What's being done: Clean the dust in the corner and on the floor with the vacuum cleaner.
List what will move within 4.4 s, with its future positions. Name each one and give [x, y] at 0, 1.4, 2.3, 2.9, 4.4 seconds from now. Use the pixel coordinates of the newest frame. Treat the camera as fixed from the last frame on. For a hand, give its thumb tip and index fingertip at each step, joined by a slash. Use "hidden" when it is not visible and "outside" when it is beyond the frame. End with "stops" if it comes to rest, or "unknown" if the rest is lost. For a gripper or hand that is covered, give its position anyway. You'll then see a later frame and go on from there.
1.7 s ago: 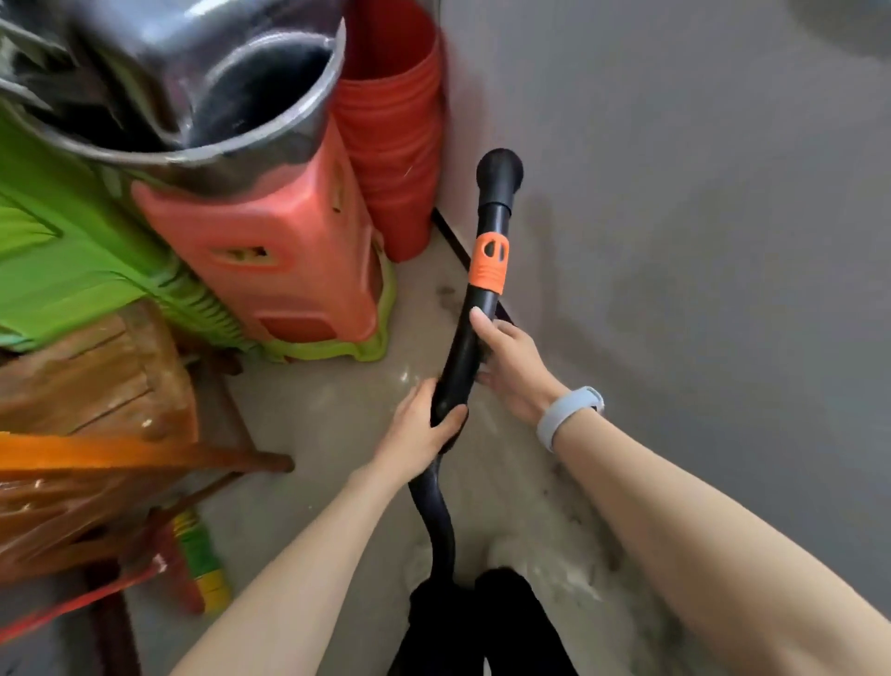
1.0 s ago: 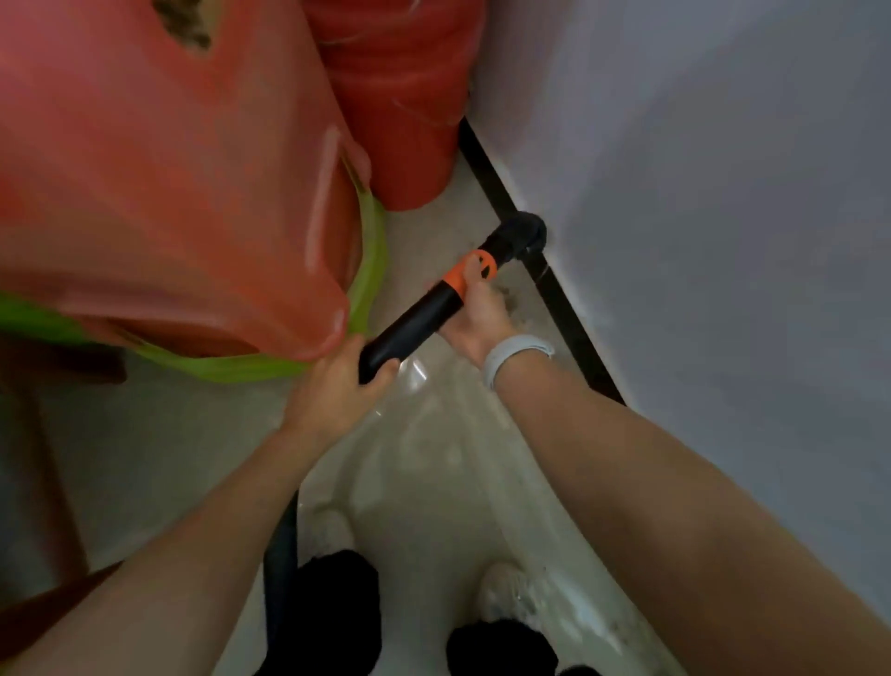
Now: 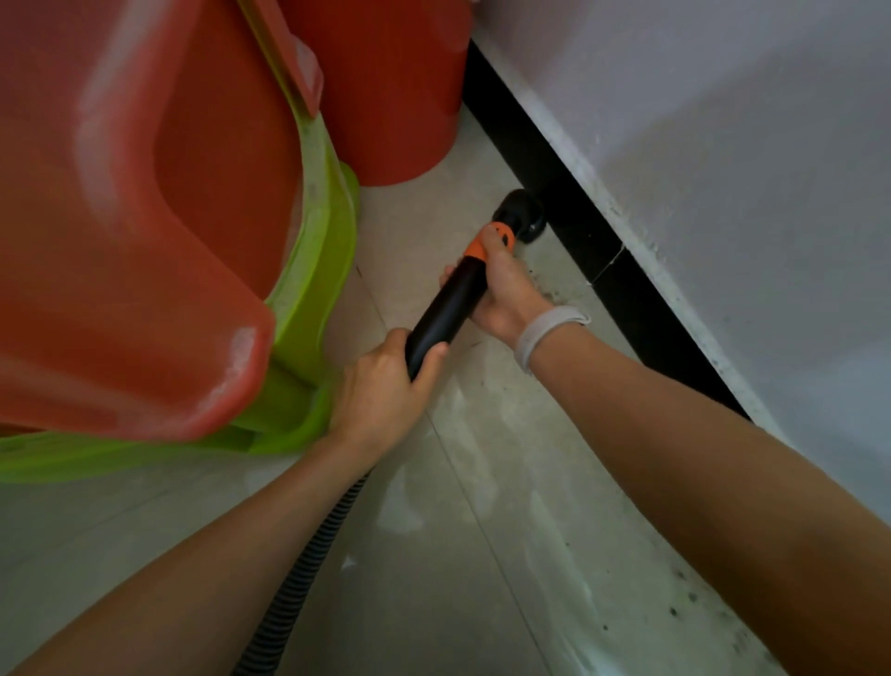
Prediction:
black vacuum hose wand with orange collar and brush nozzle: [450, 307] [419, 279] [391, 410] [384, 319] [398, 348]
left hand: [438, 342]/[411, 346] [421, 314]/[385, 310] [405, 463]/[361, 457] [380, 355]/[348, 367] [391, 369]/[381, 395]
right hand: [474, 228]/[464, 254] [430, 204]/[417, 236] [383, 326]/[377, 358] [387, 237]/[383, 262] [410, 276]/[405, 298]

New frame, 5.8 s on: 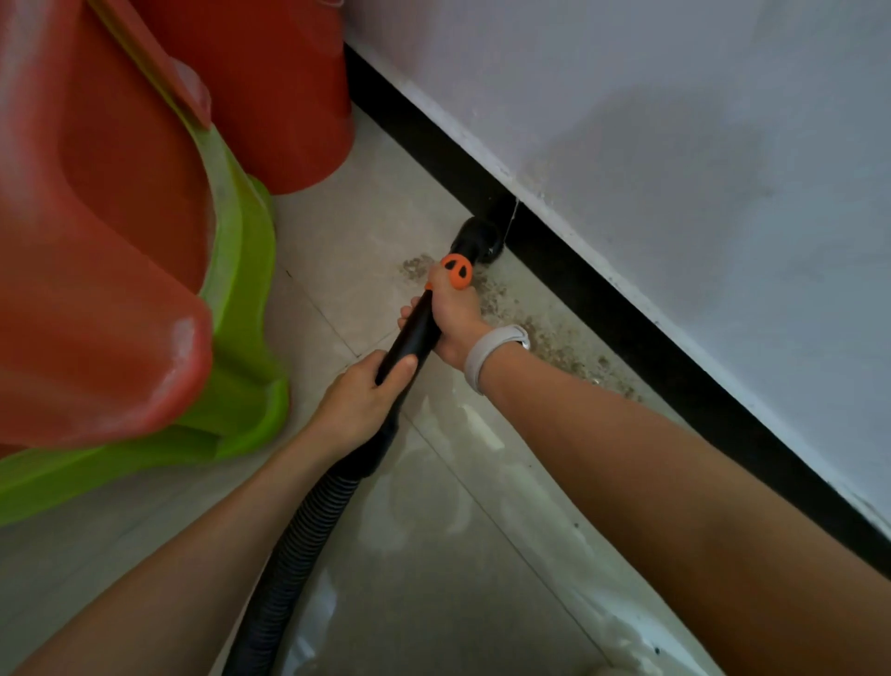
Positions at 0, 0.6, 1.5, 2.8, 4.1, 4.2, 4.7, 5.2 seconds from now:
black vacuum hose wand with orange collar and brush nozzle: [415, 339] [441, 375] [415, 370] [360, 370] [463, 414] [449, 403] [299, 385] [328, 398]
left hand: [411, 354]/[403, 380] [432, 397]/[424, 419] [406, 391]/[396, 421] [348, 391]/[343, 431] [455, 435]/[441, 464] [437, 427]/[421, 459] [285, 412]/[282, 453] [310, 429]/[309, 472]
right hand: [424, 273]/[423, 287] [457, 311]/[450, 326] [434, 301]/[429, 320] [367, 303]/[370, 320] [486, 346]/[475, 362] [471, 336]/[458, 352] [298, 309]/[299, 334] [332, 329]/[333, 350]

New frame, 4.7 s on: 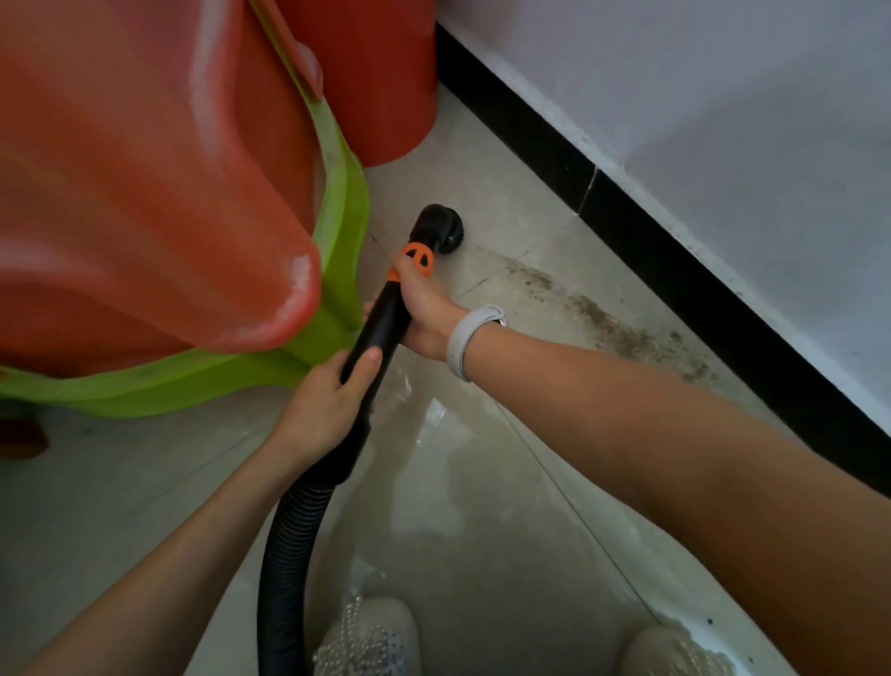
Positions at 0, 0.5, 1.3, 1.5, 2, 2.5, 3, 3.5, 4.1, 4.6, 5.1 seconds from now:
black vacuum hose wand with orange collar and brush nozzle: [384, 325] [407, 340] [441, 378] [467, 388] [485, 411] [357, 429] [438, 342] [484, 316] [481, 381] [547, 428] [580, 441]
left hand: [374, 345]/[368, 380] [392, 363]/[389, 400] [420, 400]/[403, 426] [442, 410]/[421, 432] [467, 423]/[444, 447] [345, 458]/[329, 485] [432, 361]/[416, 386] [474, 327]/[453, 354] [470, 397]/[451, 428] [536, 446]/[512, 468] [571, 465]/[538, 481]
right hand: [387, 260]/[386, 282] [413, 280]/[412, 301] [480, 304]/[479, 327] [511, 320]/[506, 343] [536, 338]/[526, 363] [379, 341]/[377, 367] [462, 266]/[455, 291] [515, 244]/[505, 269] [518, 304]/[510, 326] [601, 358]/[586, 381] [638, 368]/[617, 389]

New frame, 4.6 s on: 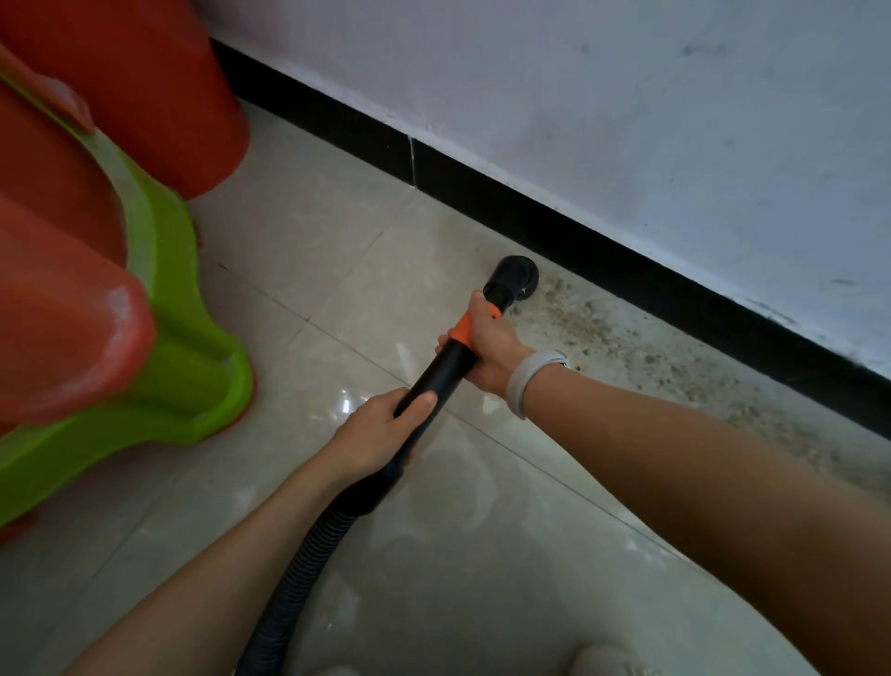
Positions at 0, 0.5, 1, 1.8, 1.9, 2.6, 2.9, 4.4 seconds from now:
black vacuum hose wand with orange collar and brush nozzle: [441, 375] [472, 374] [404, 336] [484, 370] [500, 379] [618, 437] [651, 443] [304, 501]
left hand: [433, 392]/[421, 422] [463, 393]/[446, 422] [396, 352]/[397, 391] [474, 382]/[466, 415] [490, 392]/[480, 424] [619, 451]/[583, 474] [650, 459]/[611, 479] [303, 522]/[300, 551]
right hand: [466, 297]/[462, 323] [499, 294]/[491, 320] [409, 271]/[408, 290] [495, 314]/[492, 331] [512, 325]/[508, 341] [638, 381]/[627, 399] [674, 389]/[655, 402] [296, 434]/[298, 454]

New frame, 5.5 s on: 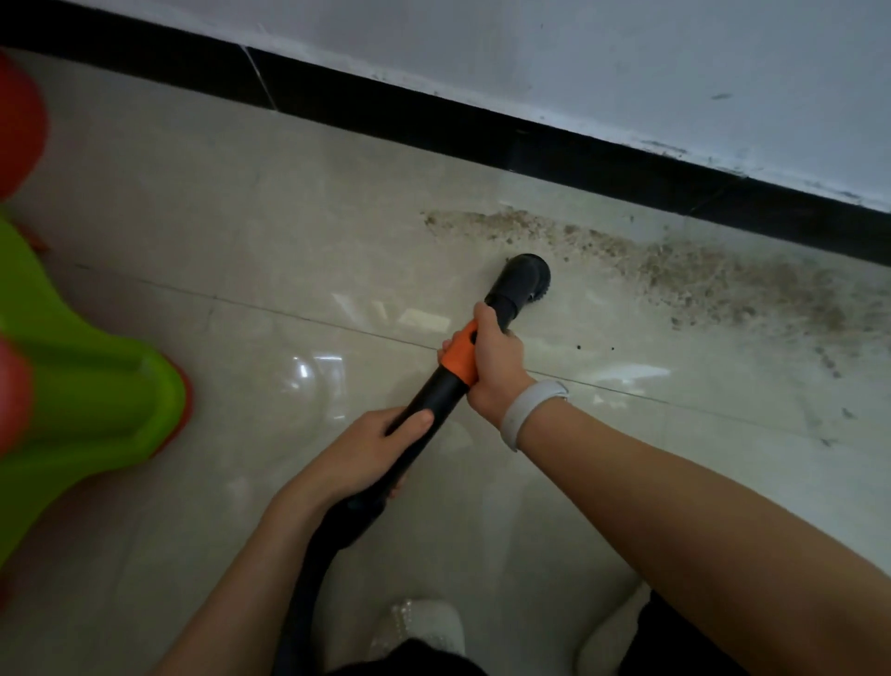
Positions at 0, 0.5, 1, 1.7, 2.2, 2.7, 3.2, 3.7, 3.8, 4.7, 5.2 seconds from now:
black vacuum hose wand with orange collar and brush nozzle: [437, 397] [275, 390] [361, 365] [429, 362] [507, 370] [551, 376] [404, 351] [429, 343] [442, 340] [597, 339] [552, 316]
left hand: [430, 411]/[421, 442] [273, 399]/[280, 443] [356, 381]/[356, 420] [428, 377]/[419, 411] [510, 383]/[489, 413] [548, 392]/[518, 416] [392, 370]/[397, 414] [420, 359]/[423, 408] [433, 357]/[432, 405] [595, 350]/[562, 392] [548, 332]/[516, 364]
right hand: [463, 312]/[466, 329] [254, 310]/[267, 323] [353, 285]/[359, 301] [436, 288]/[431, 310] [526, 311]/[517, 333] [583, 309]/[567, 328] [401, 274]/[403, 300] [430, 268]/[429, 294] [445, 268]/[444, 294] [621, 274]/[608, 296] [569, 248]/[561, 269]

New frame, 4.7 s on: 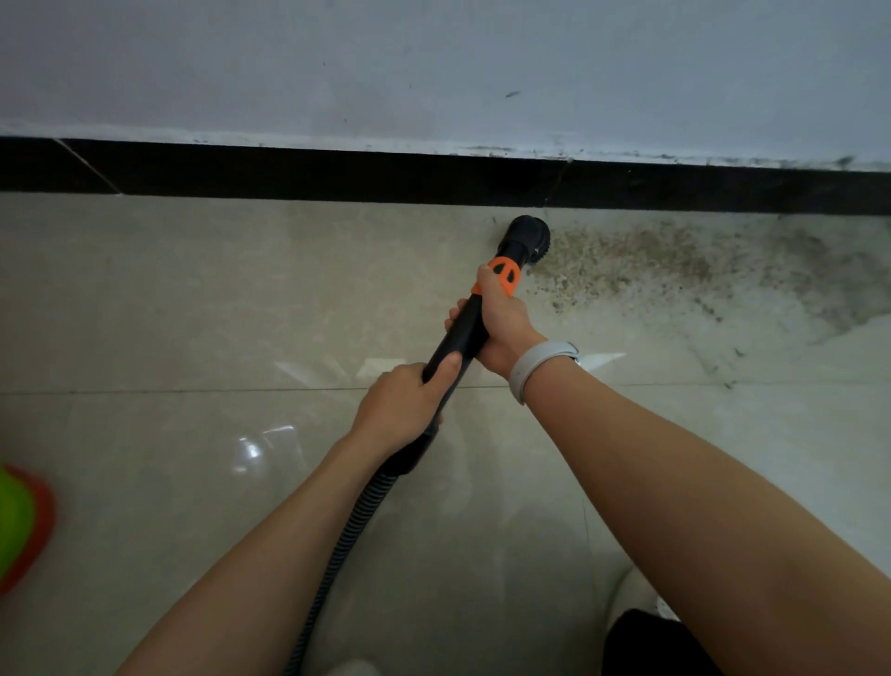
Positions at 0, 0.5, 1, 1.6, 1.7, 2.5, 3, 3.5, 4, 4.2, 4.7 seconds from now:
black vacuum hose wand with orange collar and brush nozzle: [462, 339] [411, 326] [457, 330] [557, 306] [561, 303] [308, 415] [326, 483] [367, 506] [363, 467] [284, 511] [177, 580]
left hand: [455, 349]/[442, 400] [401, 342]/[392, 383] [452, 343]/[436, 383] [557, 321]/[515, 351] [559, 319]/[515, 348] [292, 438]/[273, 485] [303, 519]/[304, 558] [350, 526]/[338, 564] [346, 485]/[338, 524] [265, 526]/[267, 571] [174, 596]/[194, 638]
right hand: [472, 271]/[466, 295] [412, 257]/[410, 279] [463, 263]/[459, 282] [578, 246]/[563, 269] [581, 242]/[567, 265] [316, 336]/[316, 359] [341, 370]/[348, 395] [398, 406]/[399, 429] [386, 372]/[389, 395] [303, 408]/[308, 431] [151, 477]/[166, 497]

